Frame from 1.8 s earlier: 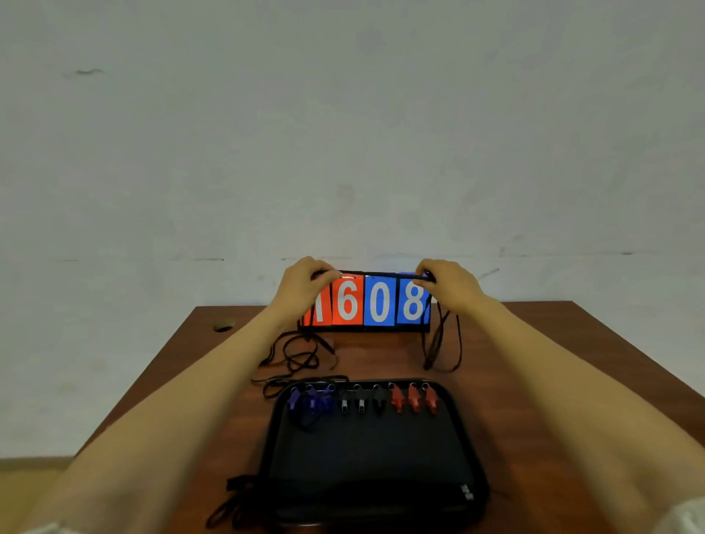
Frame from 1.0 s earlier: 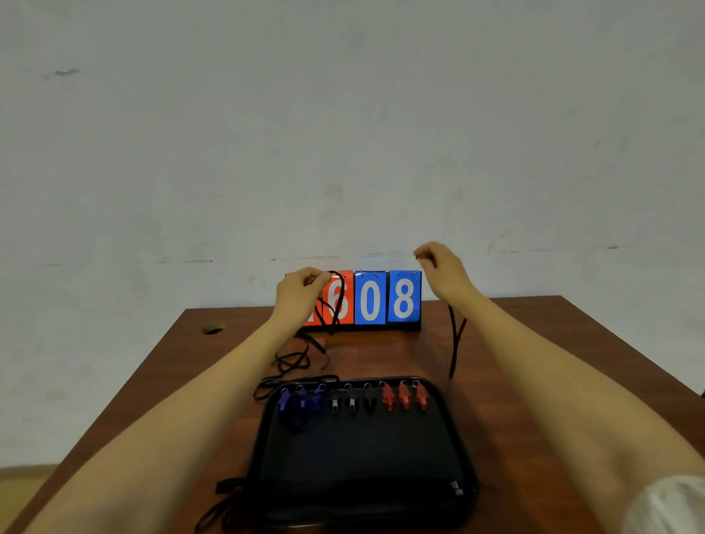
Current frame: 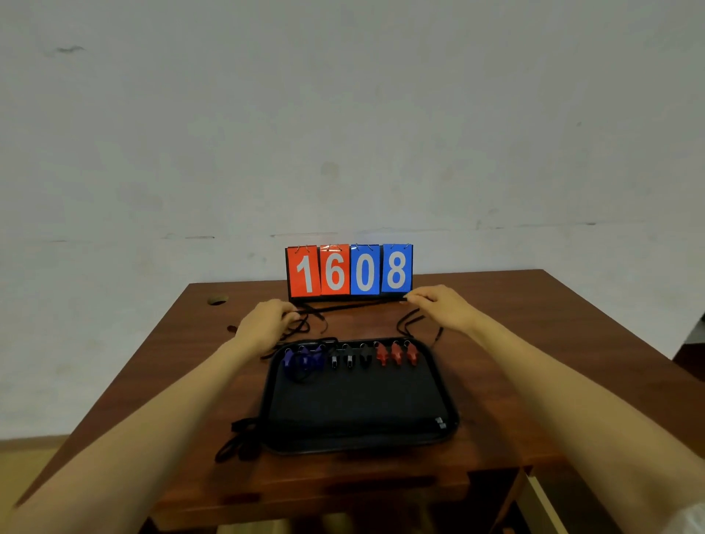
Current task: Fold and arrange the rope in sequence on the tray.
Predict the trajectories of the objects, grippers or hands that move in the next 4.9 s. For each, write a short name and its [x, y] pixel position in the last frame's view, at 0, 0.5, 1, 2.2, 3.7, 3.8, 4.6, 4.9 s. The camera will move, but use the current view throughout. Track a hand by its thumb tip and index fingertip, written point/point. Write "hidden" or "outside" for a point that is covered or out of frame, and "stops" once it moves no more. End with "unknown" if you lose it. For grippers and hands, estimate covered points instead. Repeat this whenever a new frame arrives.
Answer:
black lanyard rope: [352, 305] [352, 362] [361, 407] [360, 424] hidden hidden hidden hidden
black lanyard rope: [415, 320] [415, 320] [415, 320] [415, 320] [415, 320] [429, 307] [396, 284] [370, 305]
left hand: [295, 310]/[296, 313] [276, 365]/[277, 368] [276, 398]/[280, 403] [272, 416]/[273, 410] [400, 318]/[404, 317] [406, 320]/[407, 318] [354, 281]/[353, 280] [328, 282]/[339, 270]
right hand: [409, 297]/[402, 304] [434, 354]/[430, 362] [455, 394]/[448, 398] [449, 416]/[465, 426] [430, 335]/[433, 326] [430, 334]/[434, 328] [444, 290]/[437, 291] [395, 262]/[387, 262]

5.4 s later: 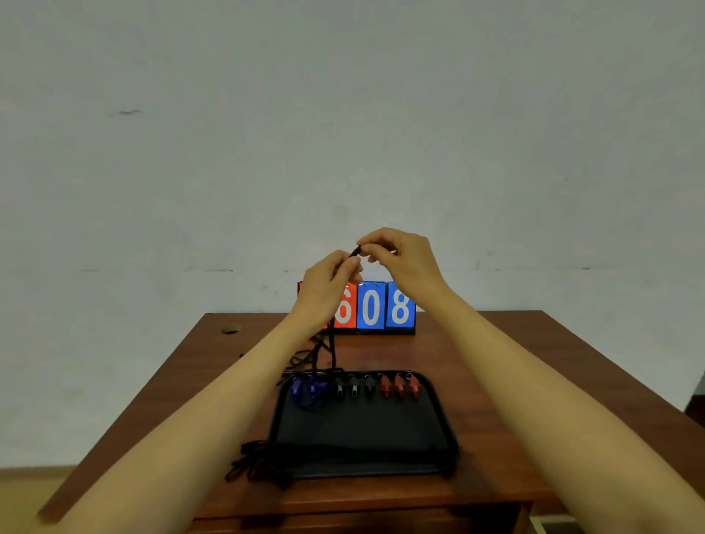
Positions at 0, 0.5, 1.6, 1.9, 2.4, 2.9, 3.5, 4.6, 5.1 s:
black lanyard rope: [331, 325] [356, 302] [365, 435] [364, 442] [363, 442] hidden hidden hidden hidden
black lanyard rope: [303, 355] [303, 355] [303, 355] [303, 355] [303, 355] [303, 355] [303, 355] [319, 296] [318, 247]
left hand: [353, 255]/[358, 268] [311, 312]/[320, 318] [289, 431]/[294, 432] [287, 435]/[290, 435] [293, 448]/[294, 429] [314, 440]/[316, 419] [286, 360]/[289, 359] [317, 295]/[315, 303] [287, 253]/[284, 258]
right hand: [367, 243]/[360, 242] [420, 284]/[414, 289] [456, 433]/[451, 438] [454, 442]/[455, 448] [437, 444]/[442, 436] [397, 436]/[397, 415] [336, 350]/[343, 350] [332, 284]/[332, 292] [405, 218]/[400, 224]

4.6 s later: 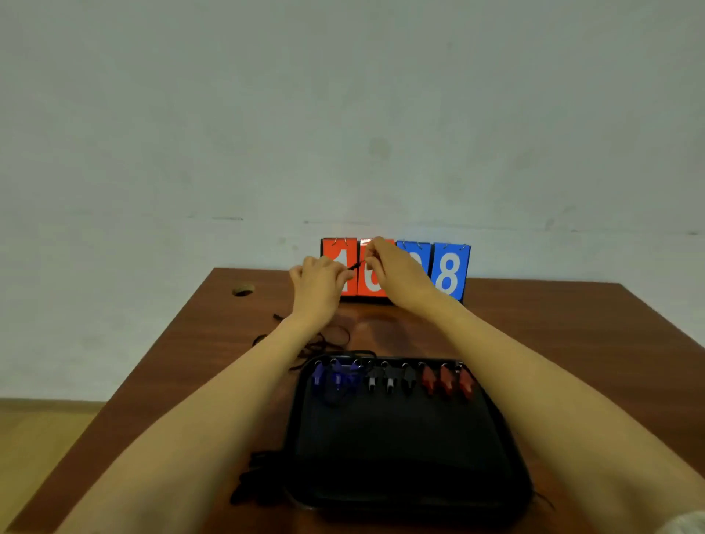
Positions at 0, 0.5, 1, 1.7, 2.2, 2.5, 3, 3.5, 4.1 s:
black lanyard rope: [350, 269] [353, 204] [391, 278] [402, 444] [398, 466] [400, 465] hidden hidden hidden
black lanyard rope: [317, 348] [317, 348] [317, 348] [317, 348] [317, 348] [317, 348] [317, 348] [317, 348] [305, 339]
left hand: [348, 267]/[345, 275] [308, 212]/[304, 216] [283, 295]/[290, 288] [285, 433]/[288, 433] [278, 457]/[282, 462] [292, 472]/[296, 439] [317, 475]/[317, 447] [324, 394]/[324, 378] [295, 349]/[290, 344]
right hand: [371, 255]/[370, 265] [506, 160]/[494, 171] [568, 264]/[556, 268] [545, 452]/[538, 462] [537, 482]/[533, 493] [533, 494]/[530, 485] [501, 487]/[487, 459] [388, 402]/[383, 384] [326, 335]/[319, 332]

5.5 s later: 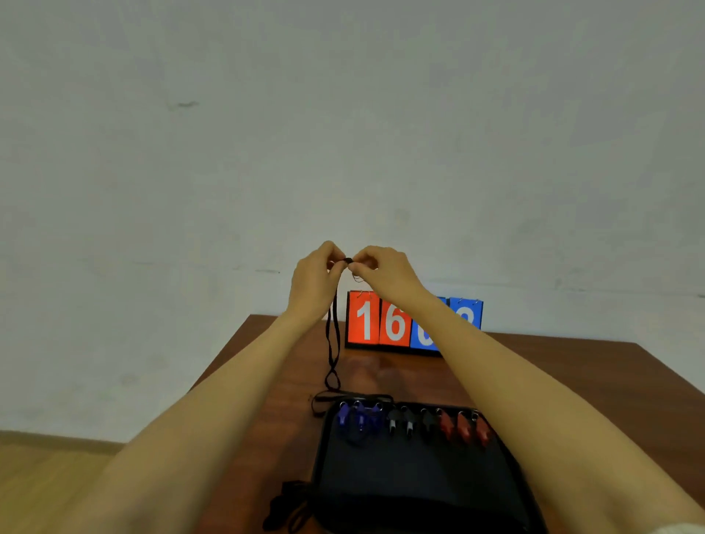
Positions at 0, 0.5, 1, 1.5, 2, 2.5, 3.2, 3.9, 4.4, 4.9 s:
black lanyard rope: [333, 325] [345, 267] [411, 321] [420, 424] [422, 495] [422, 508] hidden hidden hidden hidden
black lanyard rope: [350, 399] [350, 399] [350, 399] [350, 399] [350, 399] [350, 399] [350, 399] [350, 399] [346, 398] [357, 362]
left hand: [340, 260]/[342, 264] [360, 251]/[363, 246] [336, 325]/[338, 324] [318, 418]/[321, 421] [318, 475]/[321, 480] [320, 489]/[322, 477] [338, 511]/[341, 480] [314, 397]/[323, 392] [311, 397]/[313, 397] [334, 325]/[335, 324]
right hand: [352, 262]/[350, 262] [441, 220]/[443, 223] [523, 311]/[520, 310] [537, 433]/[530, 437] [540, 500]/[541, 513] [540, 525]/outside [496, 524]/[484, 498] [372, 392]/[370, 383] [387, 394]/[384, 400] [388, 365]/[388, 352]

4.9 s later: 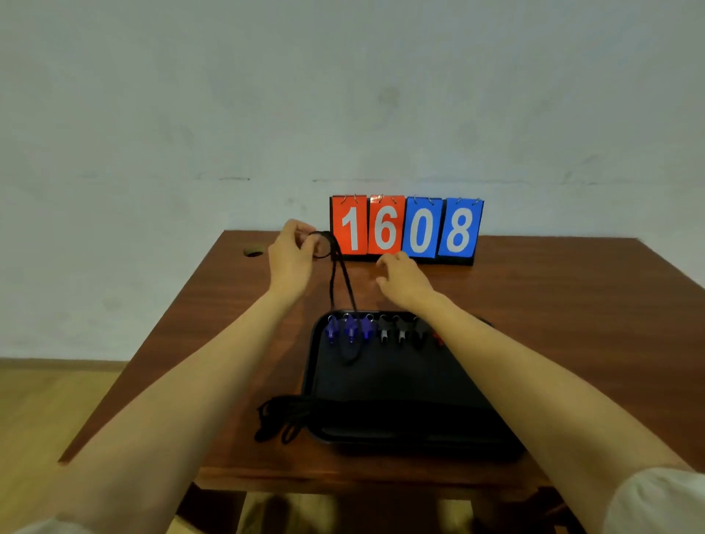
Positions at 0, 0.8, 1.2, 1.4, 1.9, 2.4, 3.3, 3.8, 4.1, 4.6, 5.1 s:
black lanyard rope: [342, 275] [448, 261] [455, 283] [456, 290] [490, 292] [442, 226] [418, 370] [420, 411] [420, 413] hidden hidden
left hand: [312, 234]/[313, 234] [430, 150]/[454, 144] [452, 201]/[462, 198] [443, 222]/[456, 218] [502, 206]/[477, 177] [407, 248]/[412, 266] [322, 367]/[322, 365] [315, 392]/[318, 382] [314, 401]/[317, 387] [350, 417]/[352, 384] [343, 416]/[348, 395]
right hand: [378, 276]/[378, 262] [489, 151]/[460, 157] [538, 162]/[494, 147] [540, 159]/[519, 156] [485, 154]/[481, 149] [565, 149]/[555, 149] [524, 353]/[540, 374] [531, 411]/[542, 423] [533, 412]/[546, 411] [493, 435]/[473, 397] [503, 416]/[486, 398]

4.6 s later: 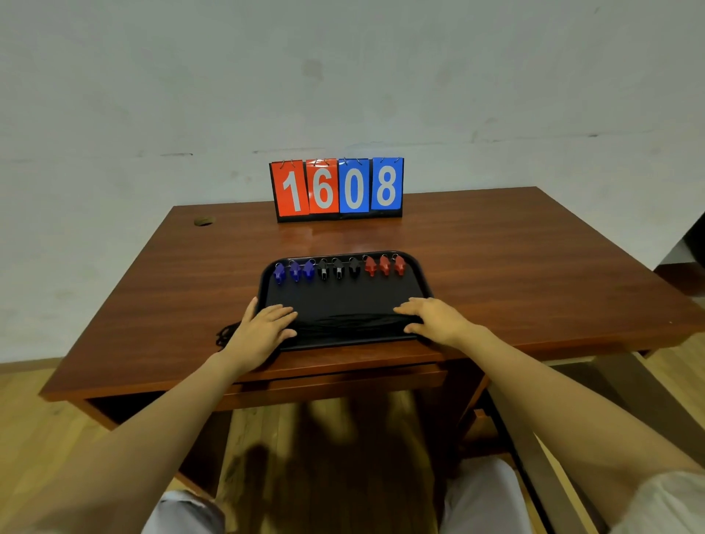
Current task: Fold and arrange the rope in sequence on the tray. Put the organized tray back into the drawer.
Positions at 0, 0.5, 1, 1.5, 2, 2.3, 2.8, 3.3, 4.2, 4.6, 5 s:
black tray with whistles: [345, 299] [345, 299] [345, 299] [345, 299] [345, 299] [345, 299] [345, 299] [357, 292] [357, 292] [357, 293] [389, 316]
left hand: [294, 330]/[296, 308] [290, 332]/[295, 319] [283, 325]/[288, 319] [300, 325]/[296, 309] [328, 349]/[330, 344] [307, 322]/[313, 319] [322, 315]/[303, 310] [294, 293]/[290, 272] [334, 290]/[326, 275] [299, 296]/[299, 275] [326, 307]/[325, 292]
right hand: [407, 329]/[394, 306] [415, 316]/[404, 307] [410, 318]/[406, 309] [407, 290]/[408, 280] [426, 295]/[424, 297] [418, 305]/[434, 322] [428, 297]/[426, 301] [418, 271]/[418, 265] [410, 272]/[413, 272] [414, 274]/[415, 278] [450, 293]/[449, 295]

